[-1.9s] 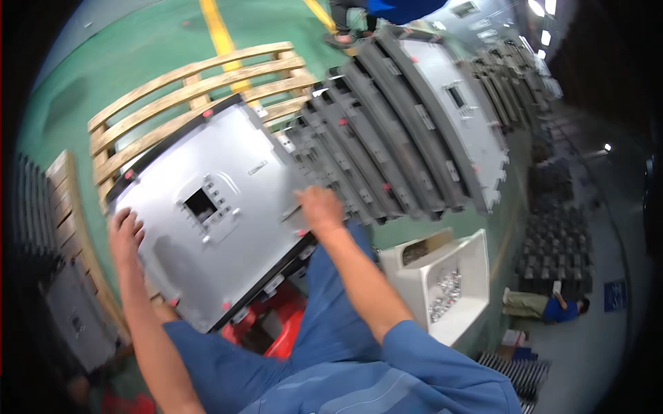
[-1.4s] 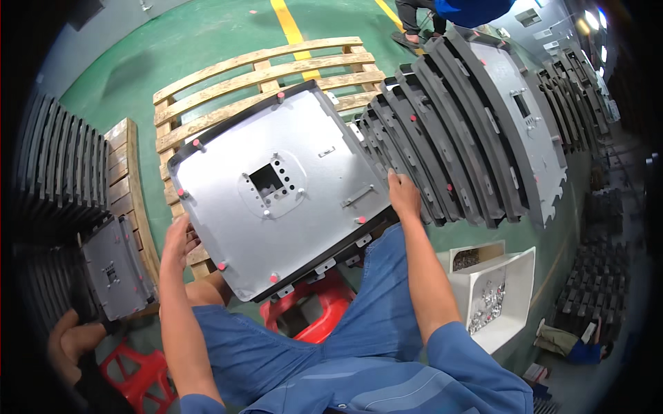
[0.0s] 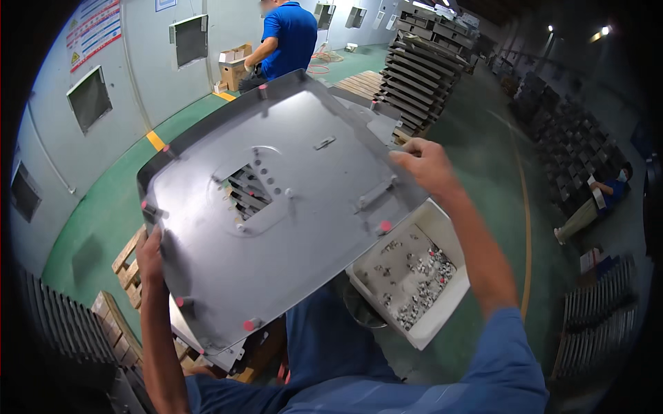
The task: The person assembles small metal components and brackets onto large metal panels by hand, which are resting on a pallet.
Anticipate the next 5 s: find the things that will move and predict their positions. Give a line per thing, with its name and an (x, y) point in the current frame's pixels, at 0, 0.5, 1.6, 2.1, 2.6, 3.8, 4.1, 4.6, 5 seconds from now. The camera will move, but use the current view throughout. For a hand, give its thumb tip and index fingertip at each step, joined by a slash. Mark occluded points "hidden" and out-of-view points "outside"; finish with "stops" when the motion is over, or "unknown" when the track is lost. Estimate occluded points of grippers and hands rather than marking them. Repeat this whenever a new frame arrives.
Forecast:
large silver metal panel with red caps: (269, 199) (315, 122) (317, 122) (312, 152) stops
left hand: (153, 224)/(162, 222) (238, 138)/(232, 147) (243, 134)/(227, 137) (216, 161)/(206, 165) (186, 350)/(179, 352) (175, 347)/(172, 343) (178, 346)/(176, 342) stops
right hand: (395, 154)/(402, 155) (400, 100)/(405, 102) (390, 100)/(392, 101) (425, 87)/(428, 94) (294, 181)/(315, 178) (434, 282)/(429, 277) (430, 282)/(427, 278) stops

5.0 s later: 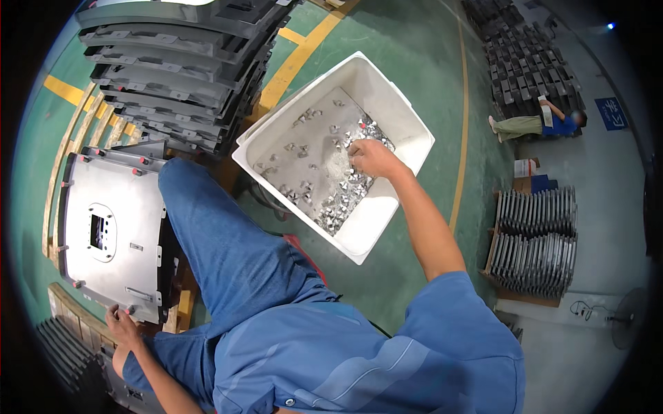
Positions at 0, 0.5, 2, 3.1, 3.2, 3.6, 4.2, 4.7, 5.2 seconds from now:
small silver metal fastener: hidden hidden hidden (304, 154) (206, 222) (138, 282) stops
left hand: (116, 310)/(114, 305) (115, 310)/(111, 305) (119, 308)/(116, 303) (114, 302)/(111, 297) (107, 299)/(104, 294) (75, 291)/(74, 286) (68, 290)/(69, 285) stops
right hand: (354, 161)/(353, 156) (355, 158)/(352, 155) (376, 160)/(375, 157) (299, 151)/(297, 146) (208, 220)/(208, 211) (134, 278)/(135, 276) (139, 283)/(140, 282) (138, 286)/(135, 282) (139, 286)/(140, 280)

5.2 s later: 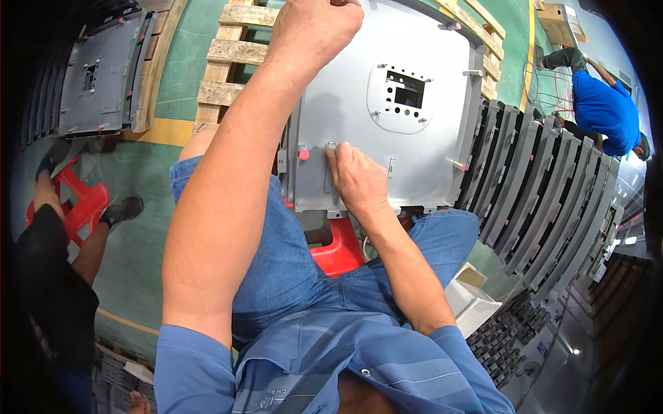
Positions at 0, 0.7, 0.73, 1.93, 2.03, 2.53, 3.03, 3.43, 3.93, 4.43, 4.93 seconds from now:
small silver metal fastener: (330, 147) (332, 153) (331, 154) (331, 147) (333, 148) (335, 146) (338, 147) (336, 146) (333, 144) (334, 144) (419, 119)
left hand: (350, 8)/(347, 9) (351, 10)/(346, 10) (351, 10)/(347, 10) (354, 11)/(347, 13) (354, 11)/(348, 13) (355, 8)/(351, 12) (355, 2)/(357, 7) outside/(355, 4) outside/(356, 4) outside/(353, 5) (398, 109)/(416, 126)
right hand: (330, 153)/(345, 161) (334, 165)/(348, 168) (334, 166)/(347, 168) (330, 161)/(341, 164) (332, 159)/(343, 162) (341, 151)/(352, 156) (344, 151)/(353, 158) (342, 152)/(352, 157) (335, 149)/(351, 160) (337, 148)/(353, 160) (421, 126)/(422, 125)

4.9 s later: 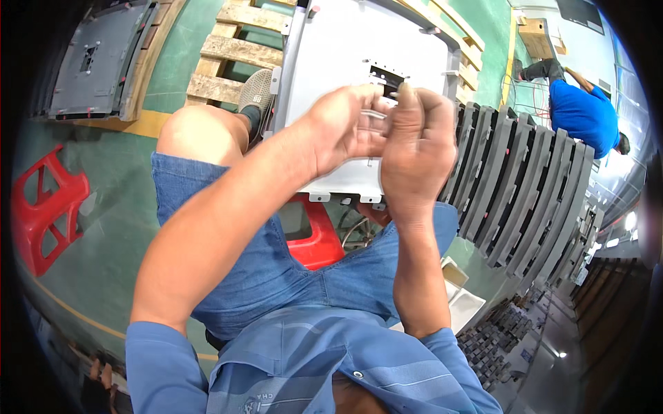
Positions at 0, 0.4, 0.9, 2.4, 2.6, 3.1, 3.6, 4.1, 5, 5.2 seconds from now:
small silver metal fastener: (399, 91) (402, 122) (334, 175) (329, 193) hidden hidden hidden hidden (367, 82) (367, 74)
small silver metal sleeve: hidden (374, 150) (333, 54) hidden hidden hidden hidden hidden hidden hidden
left hand: (380, 89)/(396, 105) (389, 111)/(408, 135) (335, 23)/(353, 37) (352, 28)/(374, 39) (353, 29)/(373, 39) (358, 29)/(375, 38) (358, 30)/(374, 38) (356, 26)/(371, 38) (371, 67)/(376, 62) (373, 64)/(378, 61)
right hand: (401, 94)/(402, 98) (420, 128)/(412, 121) (339, 173)/(337, 165) (319, 184)/(319, 177) (318, 183)/(317, 177) (320, 183)/(319, 174) (320, 184)/(320, 176) (314, 178)/(322, 181) (377, 97)/(380, 82) (373, 85)/(377, 73)

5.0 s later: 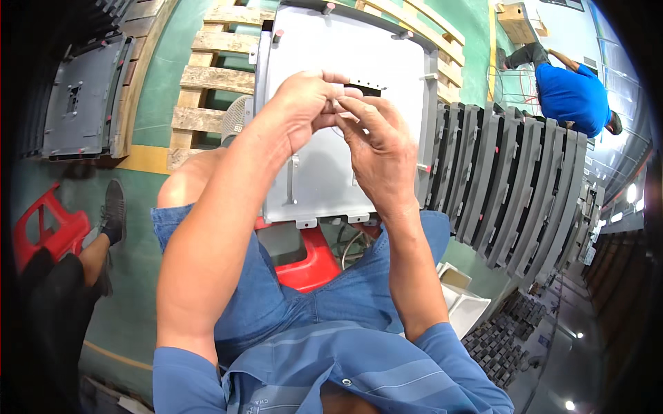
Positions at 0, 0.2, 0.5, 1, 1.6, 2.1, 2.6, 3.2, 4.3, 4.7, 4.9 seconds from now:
small silver metal fastener: (337, 105) (336, 96) (338, 117) (305, 167) (304, 165) (302, 165) (298, 167) (294, 161) hidden hidden hidden
left hand: (339, 88)/(345, 80) (341, 85)/(348, 80) (329, 61)/(335, 69) (317, 59)/(326, 65) (319, 61)/(327, 66) (320, 61)/(327, 68) (318, 63)/(326, 70) (323, 58)/(328, 64) (281, 78)/(285, 78) (265, 79)/(266, 79) (278, 88)/(284, 89)
right hand: (348, 119)/(349, 105) (343, 107)/(345, 95) (338, 127)/(338, 129) (309, 168)/(307, 170) (308, 169)/(307, 166) (307, 170)/(307, 164) (305, 173)/(304, 166) (297, 171)/(300, 164) (280, 165)/(283, 160) (355, 306)/(360, 300) (429, 331)/(420, 327)

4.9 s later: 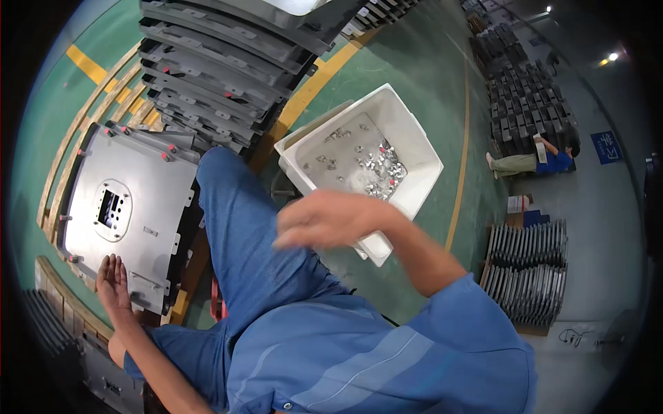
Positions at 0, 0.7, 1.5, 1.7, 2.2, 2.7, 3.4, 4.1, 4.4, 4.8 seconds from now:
small silver metal sleeve: hidden hidden (131, 277) (130, 279) (131, 275) (132, 272) (136, 275) (141, 279) (110, 245) (81, 238)
small silver metal fastener: hidden hidden hidden hidden hidden (368, 131) (376, 140) (129, 282) (118, 207) (117, 175)
left hand: (101, 262)/(107, 253) (129, 276)/(130, 269) (129, 286)/(134, 277) (132, 284)/(135, 276) (130, 279)/(134, 269) (133, 277)/(136, 268) (138, 283)/(140, 277) (128, 272)/(135, 260) (100, 245)/(108, 233) (72, 238)/(81, 232)
right hand: (289, 239)/(297, 237) (363, 152)/(365, 147) (366, 133)/(367, 129) (362, 144)/(359, 139) (358, 145)/(358, 141) (361, 143)/(361, 138) (377, 146)/(376, 139) (139, 284)/(132, 281) (117, 206)/(119, 207) (115, 174)/(119, 174)

